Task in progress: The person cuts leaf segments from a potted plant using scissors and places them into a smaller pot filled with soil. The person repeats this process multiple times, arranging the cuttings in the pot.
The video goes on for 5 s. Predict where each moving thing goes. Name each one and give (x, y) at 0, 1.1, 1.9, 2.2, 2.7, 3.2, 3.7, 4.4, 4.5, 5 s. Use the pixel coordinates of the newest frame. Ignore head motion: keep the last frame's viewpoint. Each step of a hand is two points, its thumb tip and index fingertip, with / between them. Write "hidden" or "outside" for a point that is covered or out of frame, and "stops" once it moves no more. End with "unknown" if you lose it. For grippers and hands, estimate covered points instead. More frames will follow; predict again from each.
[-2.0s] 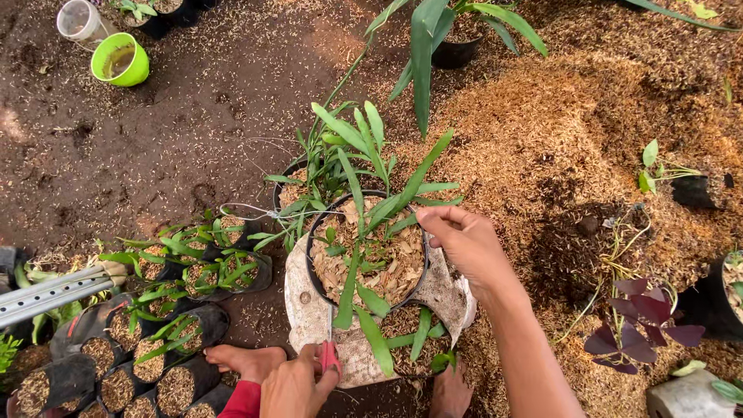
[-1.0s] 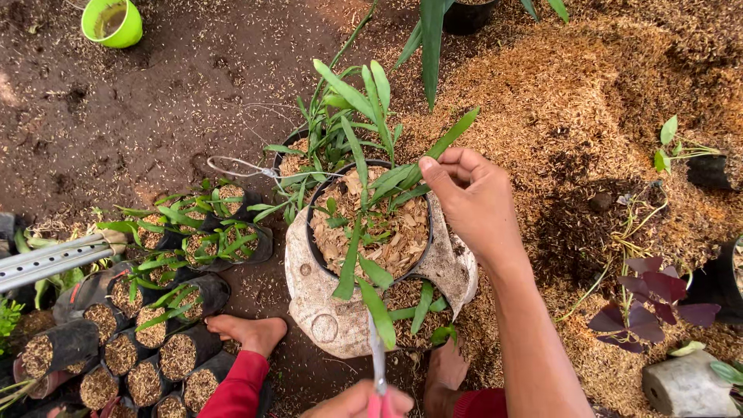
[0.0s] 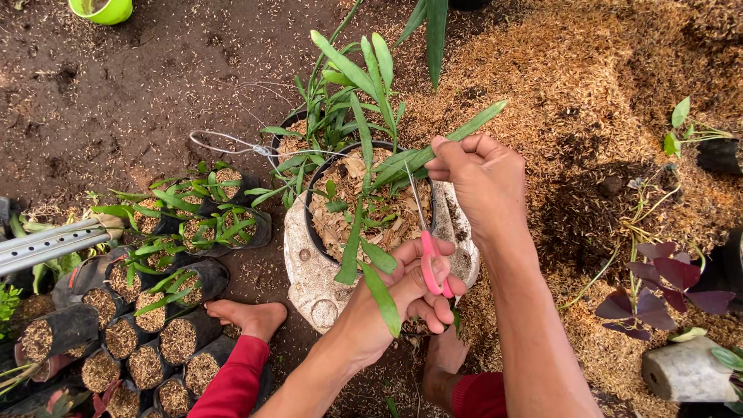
pink-handled scissors: (426, 236) (434, 233) (432, 251) (430, 239) (431, 236) (334, 378) (343, 322) (336, 346) stops
long green leaf cutting: (464, 131) (461, 127) (460, 131) (461, 132) (467, 135) (570, 161) outside (369, 360) (379, 360) (387, 341)
left hand: (437, 262)/(452, 251) (451, 260)/(459, 247) (447, 282)/(453, 262) (442, 267)/(451, 248) (446, 266)/(454, 248) (339, 416)/(326, 386) (340, 356)/(337, 339) (378, 365)/(384, 350) (388, 360)/(393, 345) (398, 347)/(393, 336)
right hand: (438, 140)/(438, 148) (422, 158)/(425, 154) (421, 161)/(421, 165) (423, 162)/(423, 165) (428, 162)/(426, 165) (549, 192)/(543, 183) outside (417, 403)/(423, 375) (421, 393)/(425, 367) (424, 380)/(427, 356)

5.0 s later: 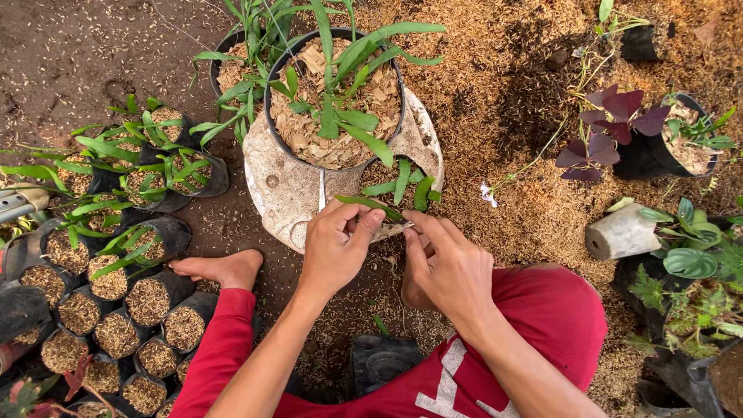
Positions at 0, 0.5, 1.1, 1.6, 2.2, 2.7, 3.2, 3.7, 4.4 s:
long green leaf cutting: (371, 204) (381, 212) (398, 219) (409, 222) (415, 224) stops
left hand: (381, 215)/(374, 212) (390, 221)/(382, 217) (400, 229)/(396, 213) (404, 228)/(401, 218) (406, 228)/(404, 219) (402, 235)/(406, 211) (413, 237)/(419, 207) (373, 228)/(368, 198) (331, 238)/(313, 217)
right hand: (408, 235)/(408, 215) (412, 230)/(412, 220) (421, 230)/(420, 221) (423, 227)/(424, 218) (425, 229)/(427, 219) (413, 244)/(440, 201) (415, 249)/(444, 197) (412, 240)/(438, 189) (401, 29)/(397, 21)

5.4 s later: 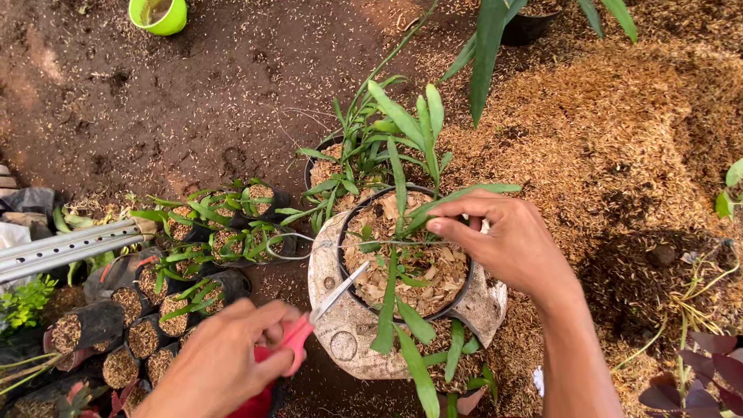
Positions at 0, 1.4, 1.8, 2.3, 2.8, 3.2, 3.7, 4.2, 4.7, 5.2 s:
pink-handled scissors: (309, 322) (340, 243) (344, 240) (344, 243) (350, 242) (362, 244) (350, 246) (308, 362) (355, 379) (352, 397)
short green leaf cutting: (425, 214) (432, 211) (429, 210) (425, 212) (425, 211) (422, 214) (442, 204) (534, 266) outside outside
left hand: (290, 359)/(294, 325) (311, 258)/(335, 222) (311, 253)/(335, 220) (315, 255)/(332, 228) (305, 256)/(324, 232) (325, 251)/(325, 230) (316, 254)/(300, 243) (305, 383)/(281, 361) (356, 398)/(356, 384) outside
right hand: (435, 227)/(432, 220) (424, 221)/(420, 213) (417, 215)/(417, 208) (415, 214)/(416, 209) (419, 212)/(418, 209) (418, 217)/(419, 212) (442, 207)/(437, 203) (553, 246)/(546, 234) outside outside

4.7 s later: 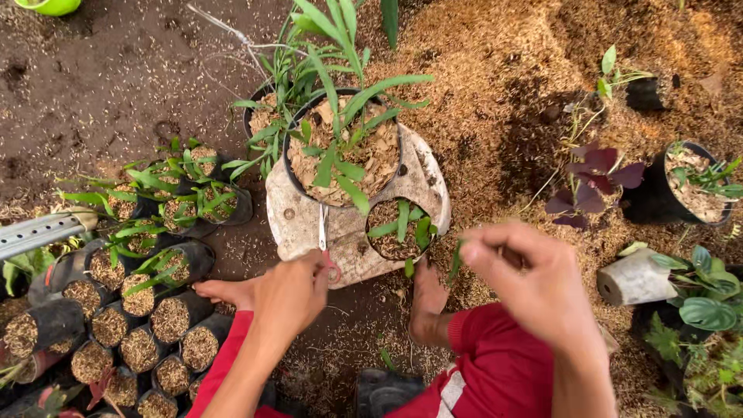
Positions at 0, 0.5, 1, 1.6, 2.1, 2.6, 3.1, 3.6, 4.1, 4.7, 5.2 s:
short green leaf cutting: (456, 258) (388, 330) (387, 299) (386, 266) (390, 266) (402, 268) (408, 270) hidden hidden hidden hidden
left hand: (330, 277)/(329, 270) (393, 344)/(386, 337) (378, 260)/(379, 252) (382, 261)/(384, 252) (383, 265)/(387, 257) (397, 268)/(399, 259) (403, 272)/(403, 263) (404, 274)/(403, 262) (408, 272)/(406, 264) (401, 277)/(416, 250) (374, 262)/(368, 236)
right hand: (466, 252)/(462, 238) (397, 339)/(396, 324) (406, 295)/(417, 287) (395, 269)/(390, 275) (401, 267)/(398, 273) (414, 270)/(406, 276) (416, 272)/(408, 277) (420, 271)/(412, 275) (426, 273)/(413, 276) (424, 271)/(429, 261) (432, 259)/(436, 244)

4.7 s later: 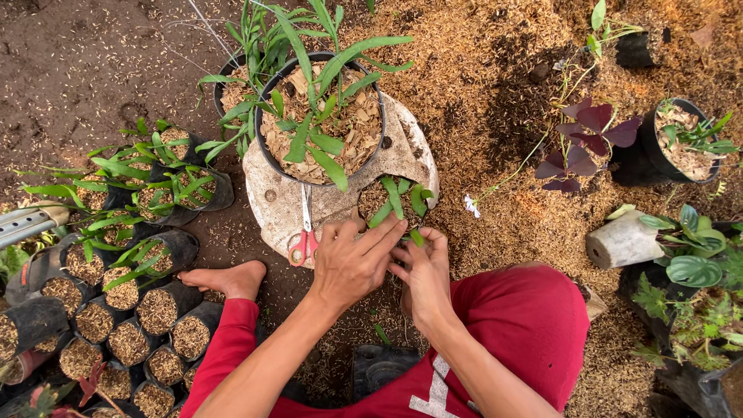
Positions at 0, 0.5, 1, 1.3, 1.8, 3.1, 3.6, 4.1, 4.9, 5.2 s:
pink-handled scissors: (308, 231) (308, 231) (308, 231) (308, 231) (308, 231) (323, 272) (366, 203) (353, 141) (343, 135) (351, 167)
curved green leaf cutting: (360, 46) (360, 46) (360, 46) (360, 46) (360, 46) (354, 26) (355, 22) (357, 16) (360, 14) outside
left hand: (389, 248)/(402, 219) (361, 235)/(353, 208) (393, 244)/(370, 212) (377, 232)/(363, 212) (360, 216)/(350, 200) (262, 246)/(247, 244) (371, 230)/(386, 227) (368, 166)/(375, 163) (356, 160)/(365, 160) (364, 204)/(362, 191)
right hand: (413, 241)/(417, 231) (420, 228)/(424, 214) (442, 204)/(432, 186) (445, 212)/(449, 194) (453, 212)/(455, 199) (377, 6)/(363, 19) outside/(369, 7) outside/(369, 1) outside/(371, 1) outside

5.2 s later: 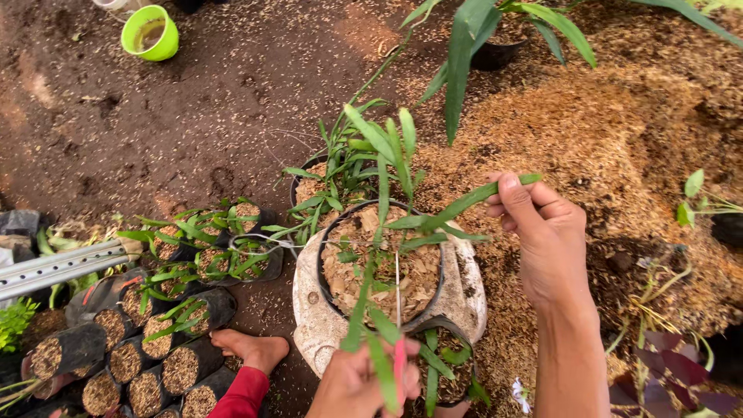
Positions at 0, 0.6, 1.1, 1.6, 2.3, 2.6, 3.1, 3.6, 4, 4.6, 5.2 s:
pink-handled scissors: (399, 334) (336, 354) (337, 382) stops
curved green leaf cutting: (470, 200) (580, 351) outside (378, 417) (393, 408) (404, 415) (420, 416) outside (432, 417) outside (448, 417)
left hand: (404, 378)/(405, 353) (333, 377)/(324, 368) outside outside outside/(414, 410) outside outside/(426, 410) outside/(438, 409) outside/(424, 403) outside/(436, 399) outside/(430, 397)
right hand: (508, 181)/(491, 184) (625, 326)/(590, 310) outside outside outside outside outside outside outside outside outside

